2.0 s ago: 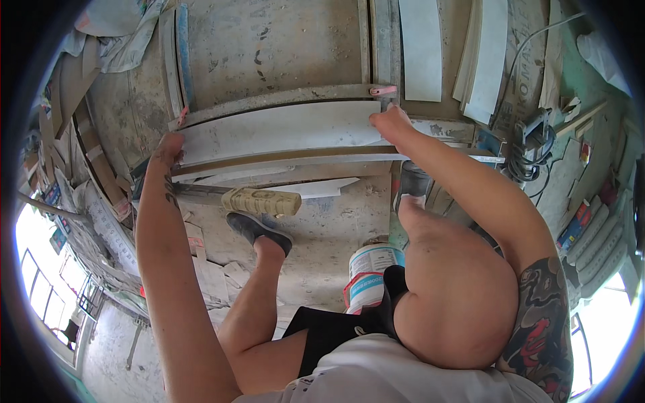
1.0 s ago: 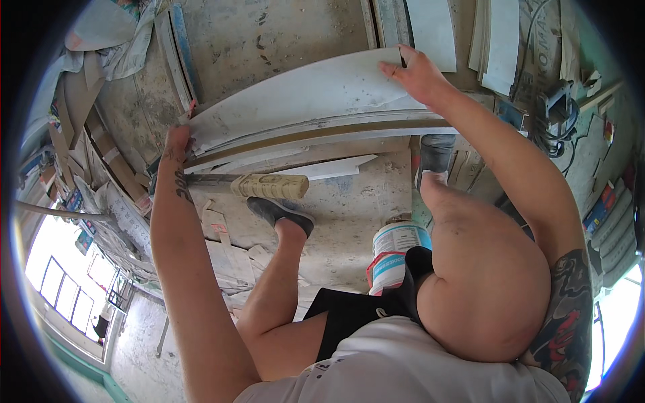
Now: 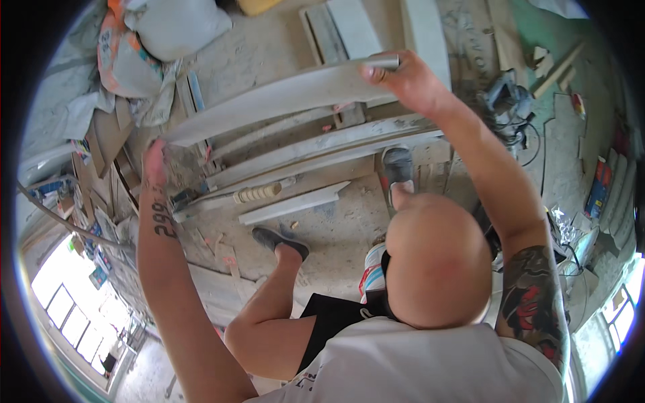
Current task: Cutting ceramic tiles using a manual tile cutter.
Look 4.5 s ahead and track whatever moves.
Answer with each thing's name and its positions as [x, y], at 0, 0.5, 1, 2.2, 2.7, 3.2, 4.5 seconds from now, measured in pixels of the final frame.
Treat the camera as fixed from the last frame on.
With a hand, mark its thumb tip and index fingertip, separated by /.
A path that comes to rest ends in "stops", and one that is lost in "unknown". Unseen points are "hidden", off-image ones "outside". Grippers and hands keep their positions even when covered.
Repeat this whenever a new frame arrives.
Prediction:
long white ceramic tile: [277, 99] [479, 130] [501, 125] [405, 2] [386, 36] [374, 48] [350, 50]
left hand: [165, 140]/[166, 140] [255, 124]/[252, 107] [318, 263]/[312, 237] [315, 260]/[309, 240] [311, 261]/[305, 245] [312, 260]/[307, 244] [319, 237]/[314, 219]
right hand: [360, 69]/[359, 71] [577, 173]/[570, 151] [574, 144]/[567, 142] [470, 22]/[456, 29] [417, 66]/[407, 62] [386, 79]/[387, 81] [337, 214]/[321, 193]

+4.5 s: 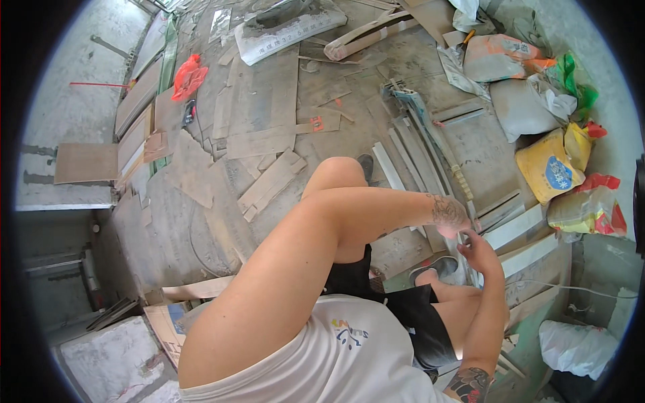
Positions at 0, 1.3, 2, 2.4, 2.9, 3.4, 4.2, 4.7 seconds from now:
left hand: [450, 233]/[455, 227] [433, 231]/[437, 221] [432, 232]/[437, 222] [433, 229]/[438, 219] [434, 229]/[445, 223] [431, 229]/[438, 224] [443, 236]/[449, 230] [433, 222]/[438, 213]
right hand: [462, 241]/[466, 228] [455, 227]/[460, 215] [455, 227]/[460, 215] [455, 225]/[460, 215] [453, 227]/[461, 214] [450, 227]/[457, 215] [506, 220]/[509, 211] outside/[540, 388]

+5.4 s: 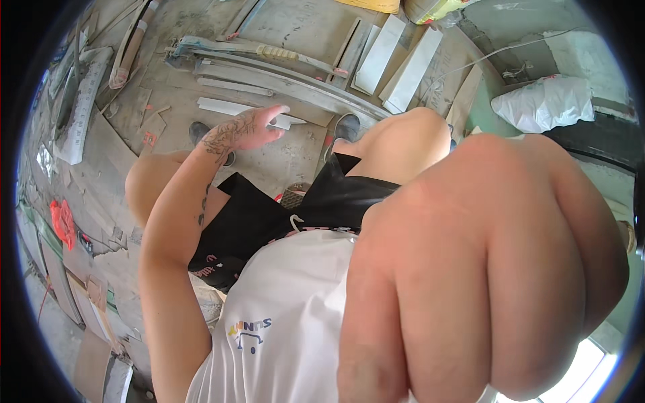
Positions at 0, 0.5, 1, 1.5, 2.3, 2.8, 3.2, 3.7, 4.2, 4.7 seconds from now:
left hand: [280, 133]/[283, 110] [273, 140]/[275, 119] [272, 142]/[274, 123] [269, 140]/[271, 123] unknown
right hand: [459, 288]/[475, 256] [445, 317]/[461, 291] [418, 335]/[438, 312] [460, 305]/[472, 288] [499, 314]/[502, 300] [468, 310]/[471, 302] [501, 234]/[472, 239] [386, 87]/[346, 140] [402, 76]/[359, 111] [411, 84]/[369, 123]

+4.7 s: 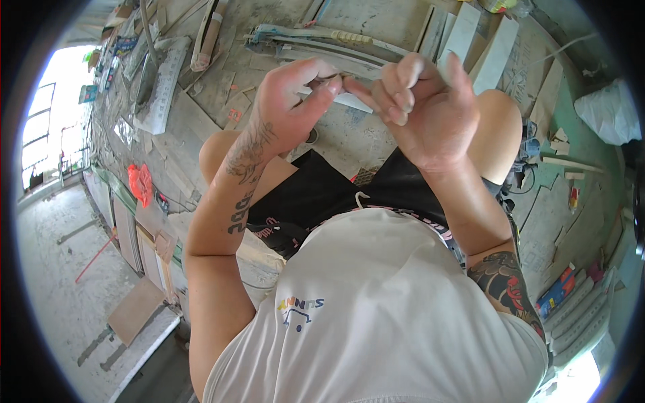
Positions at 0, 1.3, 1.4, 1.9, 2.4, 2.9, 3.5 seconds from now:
left hand: [332, 86]/[333, 84] [327, 51]/[338, 43] [290, 55]/[310, 55] [333, 38]/[357, 39] [333, 94]/[327, 86] [349, 127]/[350, 113] [296, 112]/[299, 115]
right hand: [461, 55]/[417, 91] [374, 23]/[337, 30] [394, 15]/[343, 15] [384, 50]/[384, 49] [383, 82]/[384, 71] [355, 116]/[349, 101] [398, 65]/[398, 64]

